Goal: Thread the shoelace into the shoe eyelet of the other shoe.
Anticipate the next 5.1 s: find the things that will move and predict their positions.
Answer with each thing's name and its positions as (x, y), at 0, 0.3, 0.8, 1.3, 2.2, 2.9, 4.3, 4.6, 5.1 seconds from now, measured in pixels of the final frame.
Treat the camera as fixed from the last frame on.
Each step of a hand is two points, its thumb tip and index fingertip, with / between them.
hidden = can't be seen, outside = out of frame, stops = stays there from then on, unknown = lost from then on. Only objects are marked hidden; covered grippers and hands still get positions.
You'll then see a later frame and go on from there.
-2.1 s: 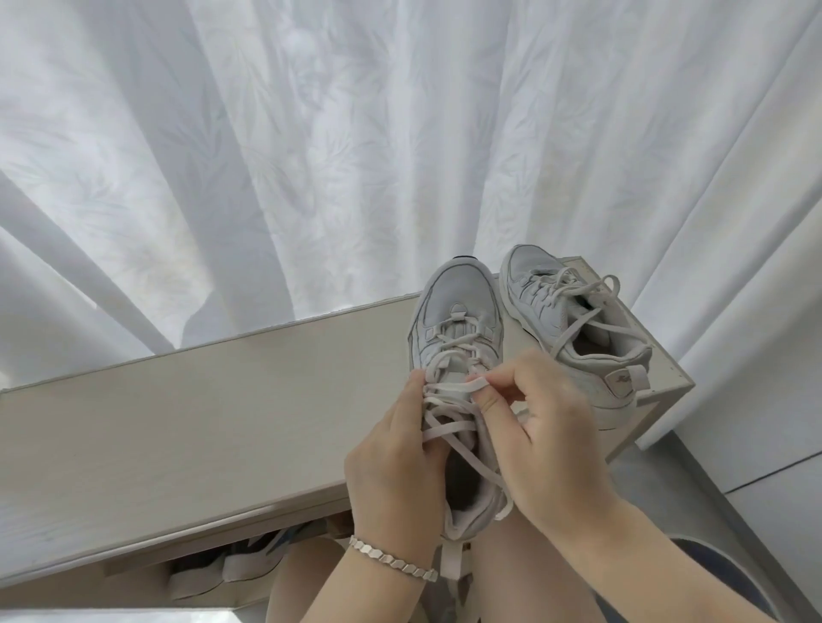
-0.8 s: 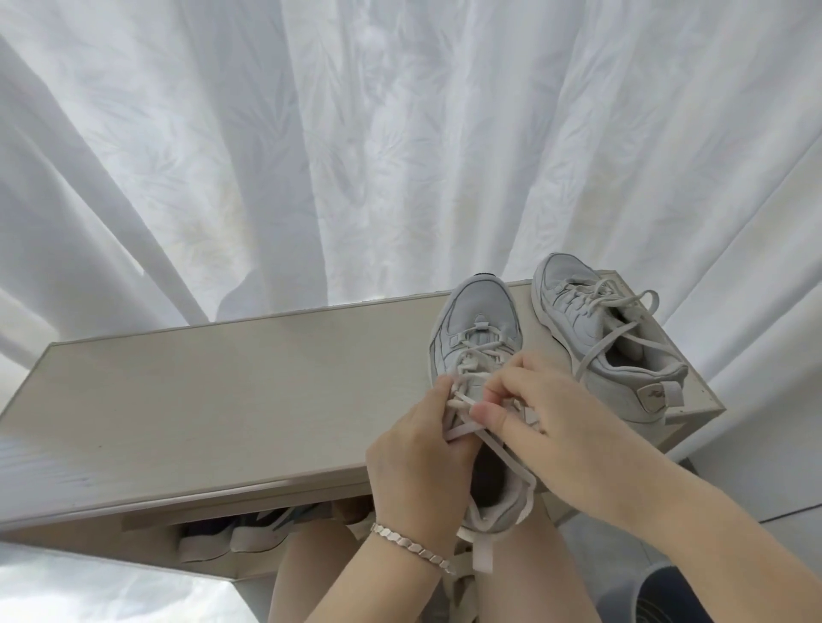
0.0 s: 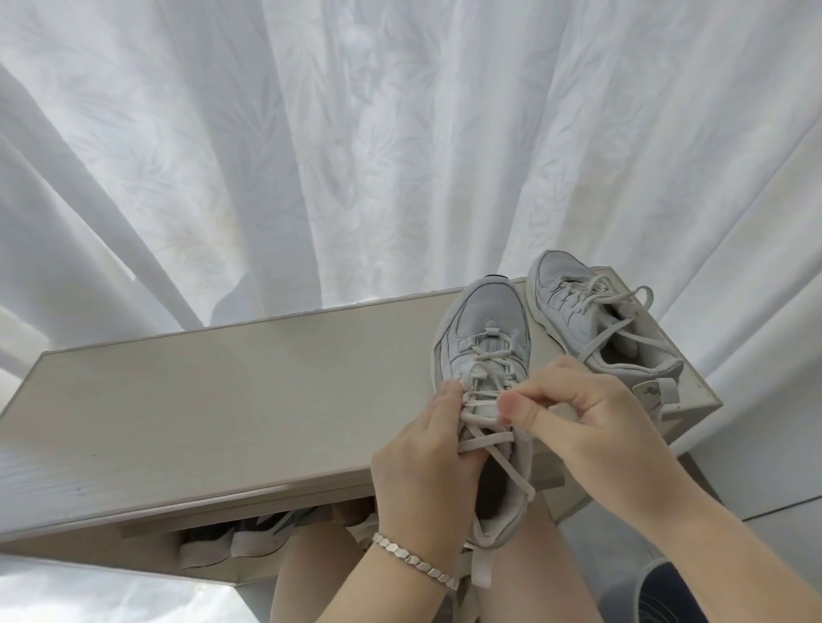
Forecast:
left hand: (495, 417)/(466, 388) (485, 417)/(465, 387) (496, 426)/(463, 393) (487, 417)/(466, 387) (483, 416)/(463, 389) (477, 415)/(465, 393) (477, 397)/(469, 369) (467, 405)/(462, 370) (476, 394)/(470, 369)
right hand: (488, 393)/(481, 418) (510, 380)/(510, 391) (492, 393)/(509, 412) (505, 385)/(517, 375) (557, 433)/(543, 437) (489, 438)/(486, 444) (456, 402)/(479, 398) (473, 381)/(487, 405) (471, 395)/(482, 415)

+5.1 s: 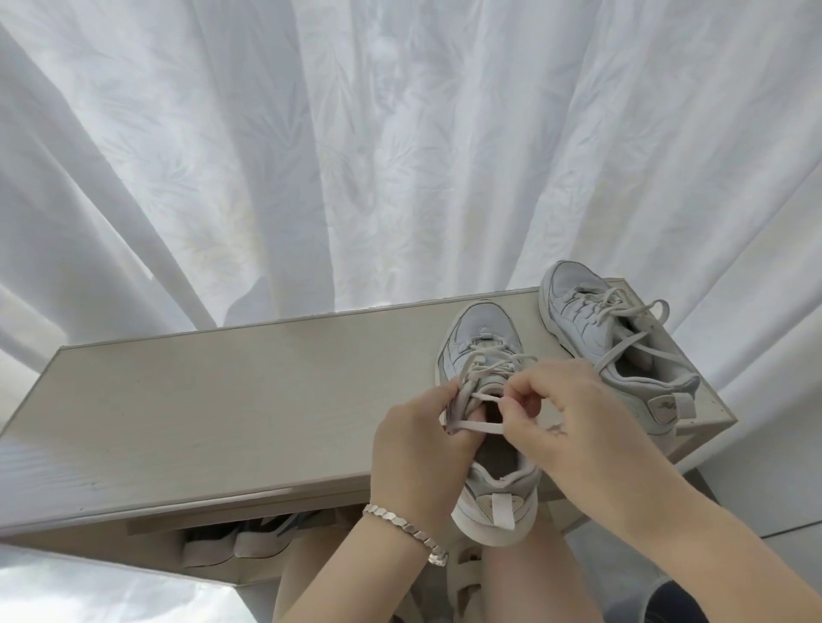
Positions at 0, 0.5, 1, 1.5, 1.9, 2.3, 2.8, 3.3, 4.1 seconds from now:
white sneaker with laces: (489, 414) (492, 412) (494, 414) (496, 419) (492, 419) (492, 421) (468, 412) stops
left hand: (492, 403)/(484, 378) (497, 402)/(481, 372) (489, 404)/(482, 372) (478, 420)/(487, 380) (479, 385)/(479, 379) (484, 390)/(482, 382) (457, 363)/(447, 357) (446, 368)/(441, 378) (450, 383)/(452, 382)
right hand: (488, 405)/(500, 425) (505, 390)/(516, 443) (500, 370)/(494, 376) (486, 371)/(499, 397) (485, 354)/(479, 387) (483, 356)/(467, 384) (469, 364)/(469, 384) (466, 367)/(471, 391) (456, 397)/(460, 405)

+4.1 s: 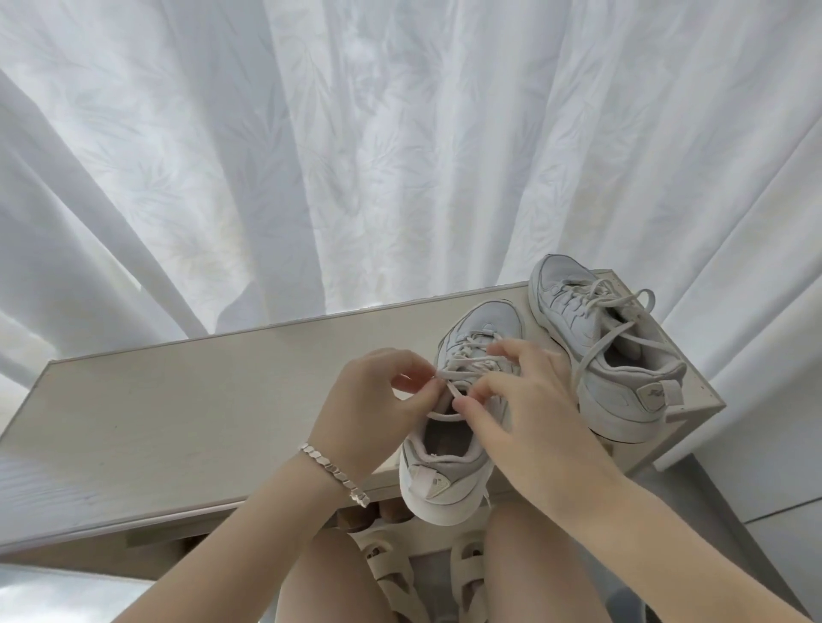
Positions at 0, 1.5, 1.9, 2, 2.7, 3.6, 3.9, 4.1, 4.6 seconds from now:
white sneaker with laces: (457, 406) (507, 407) (515, 407) (514, 405) (510, 402) (509, 399) (510, 401) (509, 403) (494, 409)
left hand: (441, 380)/(443, 380) (493, 379)/(490, 353) (513, 380)/(503, 377) (515, 373)/(501, 372) (481, 339)/(499, 361) (530, 248)/(544, 313) (525, 312)/(530, 344) (492, 302)/(496, 348) (481, 286)/(443, 334)
right hand: (447, 394)/(452, 402) (541, 364)/(532, 364) (585, 189)/(589, 213) (589, 166)/(575, 191) (531, 358)/(542, 339) (531, 255)/(511, 297) (518, 301)/(497, 315) (491, 332)/(488, 341) (574, 237)/(578, 287)

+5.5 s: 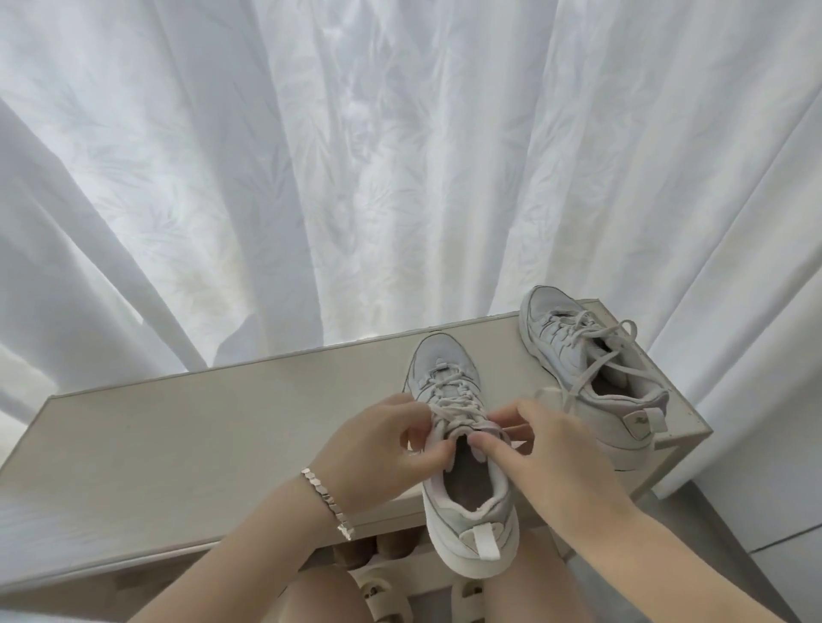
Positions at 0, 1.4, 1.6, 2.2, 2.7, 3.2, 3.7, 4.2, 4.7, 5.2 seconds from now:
white sneaker with laces: (460, 444) (426, 457) (427, 457) (430, 458) (434, 460) (434, 456) (438, 451) (436, 451) (432, 452) (413, 446)
left hand: (454, 438)/(428, 450) (421, 337)/(401, 356) (403, 359)/(397, 363) (443, 409)/(424, 416) (440, 407)/(424, 411) (427, 410)/(415, 414) (368, 421)/(356, 440) (367, 397)/(382, 399) (390, 380)/(378, 422) (435, 348)/(449, 367)
right hand: (463, 431)/(477, 421) (397, 397)/(401, 424) (414, 379)/(405, 397) (421, 382)/(423, 360) (435, 409)/(423, 397) (442, 421)/(421, 419) (501, 396)/(509, 410) (495, 392)/(501, 404) (458, 372)/(445, 383) (414, 473)/(391, 469)

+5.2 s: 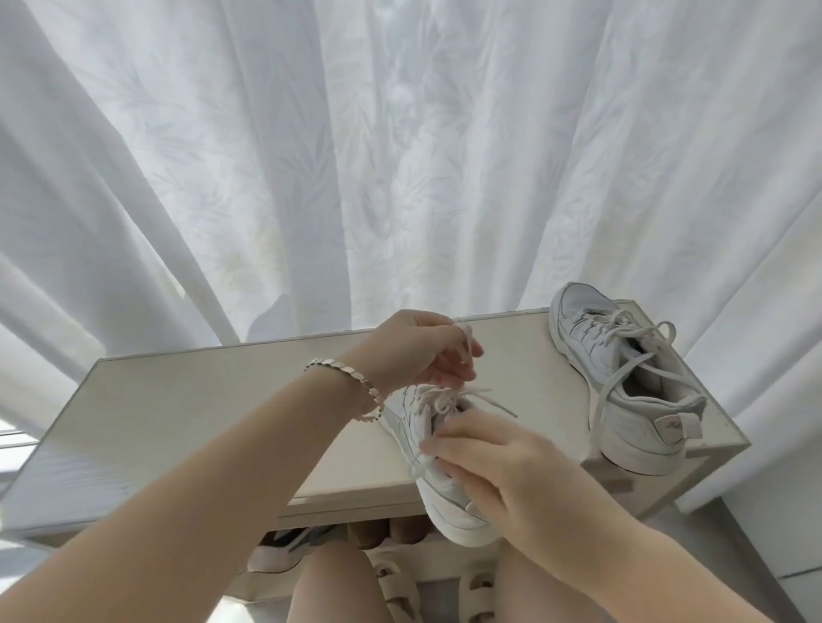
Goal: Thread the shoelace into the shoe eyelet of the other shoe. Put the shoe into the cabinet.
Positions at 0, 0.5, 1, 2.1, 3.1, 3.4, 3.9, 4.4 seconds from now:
left hand: (464, 336)/(477, 356) (435, 378)/(444, 356) (479, 434)/(448, 416) (455, 394)/(453, 389) (405, 420)/(395, 427) (399, 369)/(413, 373) (392, 361)/(388, 359) (436, 401)/(457, 380)
right hand: (438, 455)/(414, 450) (465, 384)/(444, 353) (456, 373)/(464, 391) (460, 374)/(457, 402) (470, 396)/(470, 423) (484, 341)/(478, 345) (474, 377)/(464, 380) (644, 368)/(648, 326)

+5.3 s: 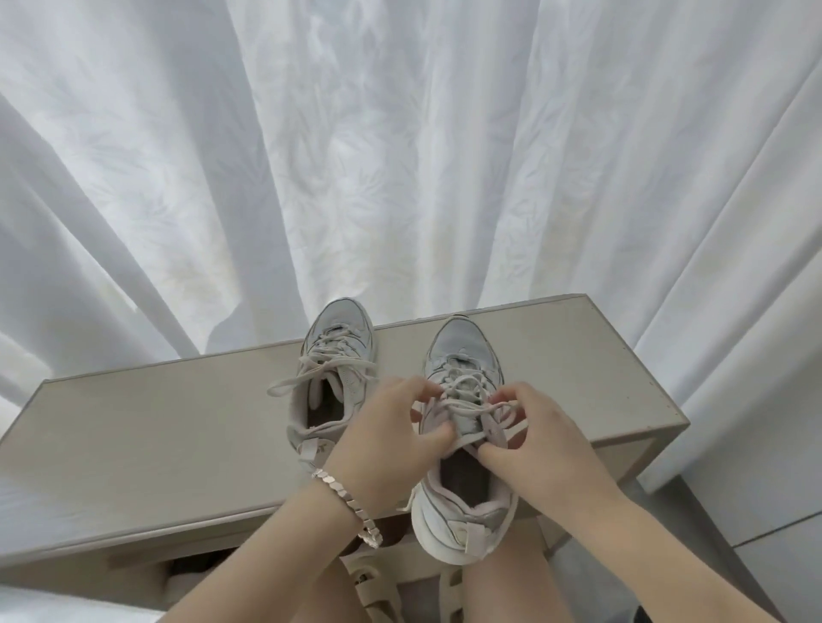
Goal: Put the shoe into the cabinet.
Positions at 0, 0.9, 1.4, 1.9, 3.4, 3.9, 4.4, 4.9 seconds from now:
white sneaker with laces: (464, 434) (435, 447) (461, 435) (454, 461) stops
left hand: (455, 408)/(450, 379) (418, 412)/(427, 399) (456, 424)/(459, 380) (440, 447)/(436, 377) (462, 454)/(460, 426) (449, 487)/(461, 437) (450, 486)/(463, 441) (458, 483)/(466, 440)
right hand: (467, 439)/(478, 398) (434, 461)/(450, 439) (461, 404)/(472, 400) (450, 486)/(478, 408) (427, 394)/(452, 426) (466, 402)/(458, 410) (474, 410)/(465, 413) (477, 418)/(473, 420)

